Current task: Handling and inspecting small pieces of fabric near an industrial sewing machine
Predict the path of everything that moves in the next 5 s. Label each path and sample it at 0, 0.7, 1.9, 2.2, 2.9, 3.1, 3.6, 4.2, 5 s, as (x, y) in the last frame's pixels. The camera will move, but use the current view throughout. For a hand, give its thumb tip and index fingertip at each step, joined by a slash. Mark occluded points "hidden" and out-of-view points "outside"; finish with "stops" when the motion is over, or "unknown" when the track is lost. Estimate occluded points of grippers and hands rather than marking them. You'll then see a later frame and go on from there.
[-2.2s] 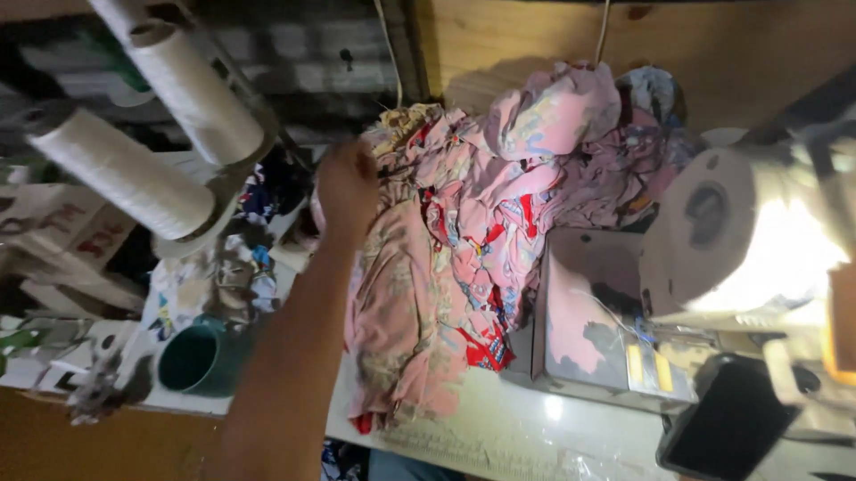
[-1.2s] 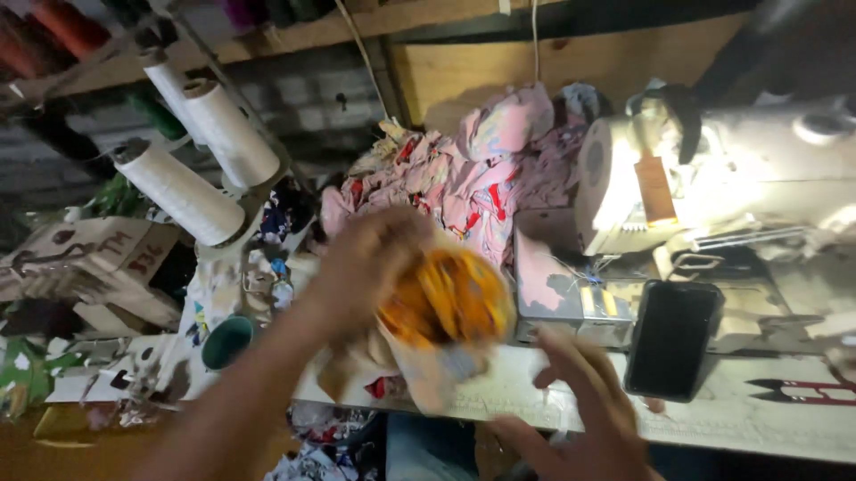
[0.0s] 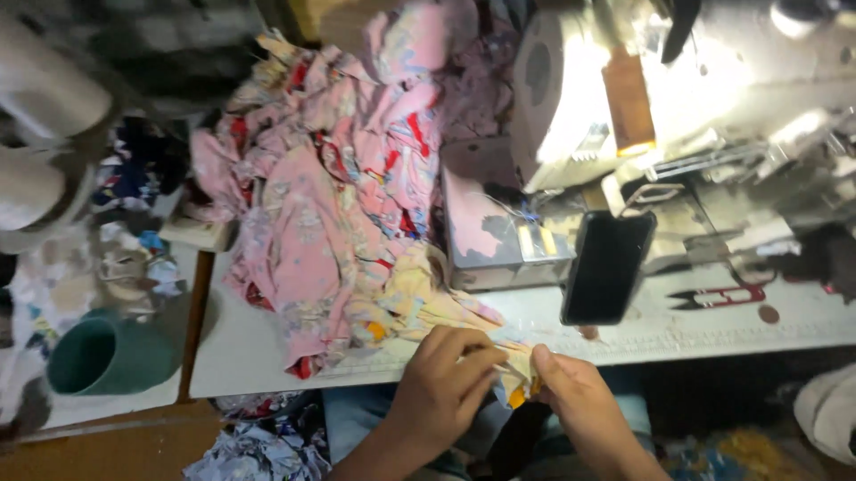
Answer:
small yellow patterned garment: (431, 318) (428, 301) (426, 303) (423, 305) (424, 307) (419, 304) (452, 309) (434, 315) (424, 311)
red thread snips: (720, 297) (701, 301) hidden hidden hidden (679, 302) (734, 290) stops
left hand: (495, 364)/(502, 352) (522, 325)/(524, 324) (529, 332)/(523, 316) (528, 331)/(521, 309) (532, 335)/(525, 313) (526, 332)/(525, 308) (478, 337)/(478, 301) (392, 261)/(407, 230) (529, 381)/(495, 369)
right hand: (537, 349)/(506, 374) (714, 318)/(705, 291) (561, 344)/(537, 359) (627, 348)/(607, 337) (579, 343)/(556, 350) (678, 314)/(683, 293) (570, 335)/(558, 319) (530, 363)/(522, 360) (519, 365)/(518, 362)

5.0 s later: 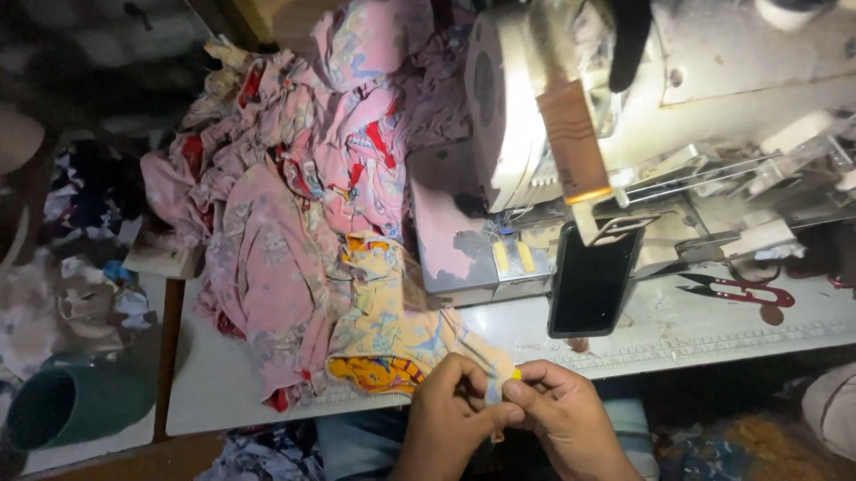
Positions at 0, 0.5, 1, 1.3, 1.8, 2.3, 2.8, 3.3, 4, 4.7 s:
small yellow patterned garment: (404, 334) (396, 343) (387, 333) (385, 328) (379, 325) (382, 332) (371, 326) (487, 284) (458, 282) (463, 284)
left hand: (517, 408)/(480, 397) (430, 375)/(424, 395) (445, 410)/(445, 383) (426, 400)/(436, 364) (434, 401)/(445, 373) (447, 419)/(442, 394) (417, 383)/(434, 380) (486, 216)/(468, 230) (471, 193)/(477, 199) (476, 190)/(483, 184)
right hand: (508, 387)/(507, 382) (495, 381)/(500, 400) (492, 400)/(481, 394) (478, 424)/(467, 394) (478, 403)/(465, 379) (491, 407)/(478, 379) (484, 388)/(469, 374) (506, 295)/(494, 310) (518, 296)/(504, 316) (518, 291)/(505, 309)

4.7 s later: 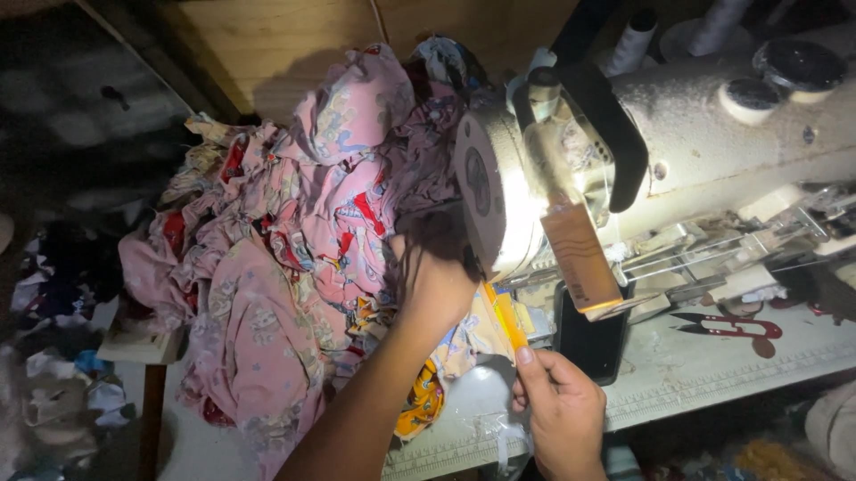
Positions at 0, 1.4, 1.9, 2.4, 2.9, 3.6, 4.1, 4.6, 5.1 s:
small yellow patterned garment: (464, 347) (449, 350) (439, 340) (446, 357) (442, 354) (443, 357) (443, 423) (417, 343) (475, 355)
left hand: (467, 250)/(474, 244) (464, 250)/(468, 223) (466, 276)/(474, 274) (460, 281)/(453, 290) (451, 282)/(461, 276) (461, 295)/(471, 286) (495, 341)/(497, 344) (322, 384)/(311, 339) (503, 338)/(491, 329)
right hand: (521, 350)/(510, 370) (509, 359)/(510, 317) (531, 342)/(508, 311) (519, 322)/(506, 314) (513, 307)/(511, 304) (512, 307)/(508, 303) (494, 346)/(498, 349) (510, 389)/(504, 395) (519, 395)/(519, 403)

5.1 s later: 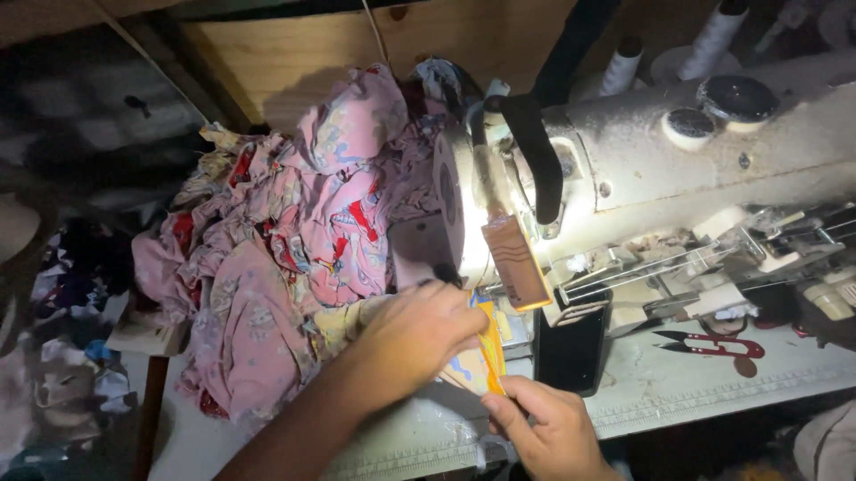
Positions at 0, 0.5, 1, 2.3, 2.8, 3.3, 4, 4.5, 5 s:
small yellow patterned garment: (452, 358) (457, 357) (426, 344) (421, 350) (468, 362) (459, 357) (462, 325) (381, 341) (393, 346)
left hand: (479, 343)/(468, 334) (467, 323)/(458, 304) (439, 310)/(430, 321) (442, 320)/(447, 315) (472, 363)/(455, 355) (464, 331)/(452, 327) (467, 366)/(459, 357) (486, 372)/(473, 374) (501, 378)/(493, 369)
right hand: (491, 398)/(492, 406) (489, 409)/(485, 399) (483, 356)/(472, 336) (474, 342)/(475, 355) (486, 406)/(477, 400) (485, 408)/(480, 399) (485, 384)/(481, 377) (492, 372)/(483, 354) (504, 367)/(494, 349)

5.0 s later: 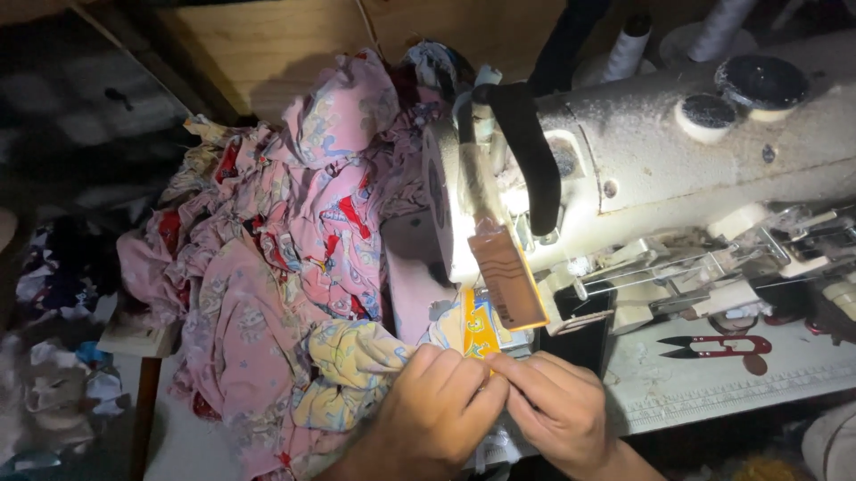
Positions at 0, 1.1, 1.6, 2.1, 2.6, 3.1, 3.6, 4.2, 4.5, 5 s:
small yellow patterned garment: (385, 354) (395, 332) (390, 337) (353, 367) (408, 344) (387, 367) (340, 364) (350, 383) (332, 393) (340, 398)
red thread snips: (717, 346) (717, 346) (717, 346) (717, 346) (717, 346) (704, 343) (452, 341) (461, 384) (466, 409) (460, 434)
left hand: (499, 391)/(491, 380) (481, 355)/(474, 328) (477, 358)/(468, 334) (468, 291)/(463, 300) (415, 256)/(402, 229) (387, 353)/(363, 326) (398, 356)/(394, 369) (411, 387)/(411, 396) (431, 427)/(437, 382) (393, 397)/(401, 395)
right hand: (503, 375)/(493, 356) (493, 376)/(488, 316) (500, 383)/(494, 317) (817, 454)/(832, 380) (693, 428)/(683, 402) (729, 365)/(701, 345) (456, 353)/(462, 318) (440, 365)/(435, 368) (425, 411)/(436, 409) (457, 440)/(468, 404)

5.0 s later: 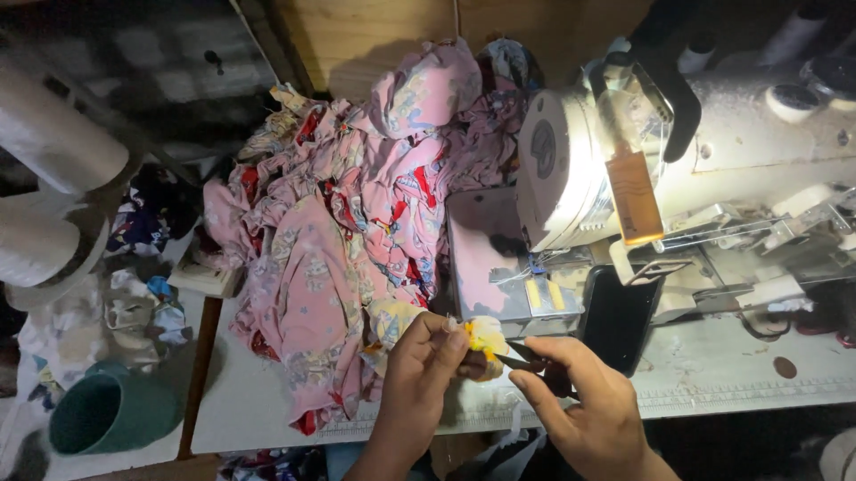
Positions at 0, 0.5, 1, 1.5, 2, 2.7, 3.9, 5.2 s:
small yellow patterned garment: (412, 331) (418, 337) (419, 338) (422, 340) (425, 343) (379, 357) (445, 371) (449, 376)
red thread snips: (532, 361) (529, 355) (542, 381) (551, 376) (585, 376) (772, 385) (733, 336) (542, 372)
left hand: (462, 334)/(465, 337) (487, 363)/(483, 366) (494, 358)/(495, 363) (506, 355)/(504, 355) (524, 376)/(521, 372) (310, 350)/(319, 333) (469, 447)/(452, 454) outside
right hand: (519, 376)/(531, 345) (509, 366)/(521, 337) (509, 376)/(515, 366) (533, 376)/(556, 362) (566, 378)/(582, 361) (500, 398)/(498, 337) (740, 350)/(740, 325) (542, 388)/(546, 365)

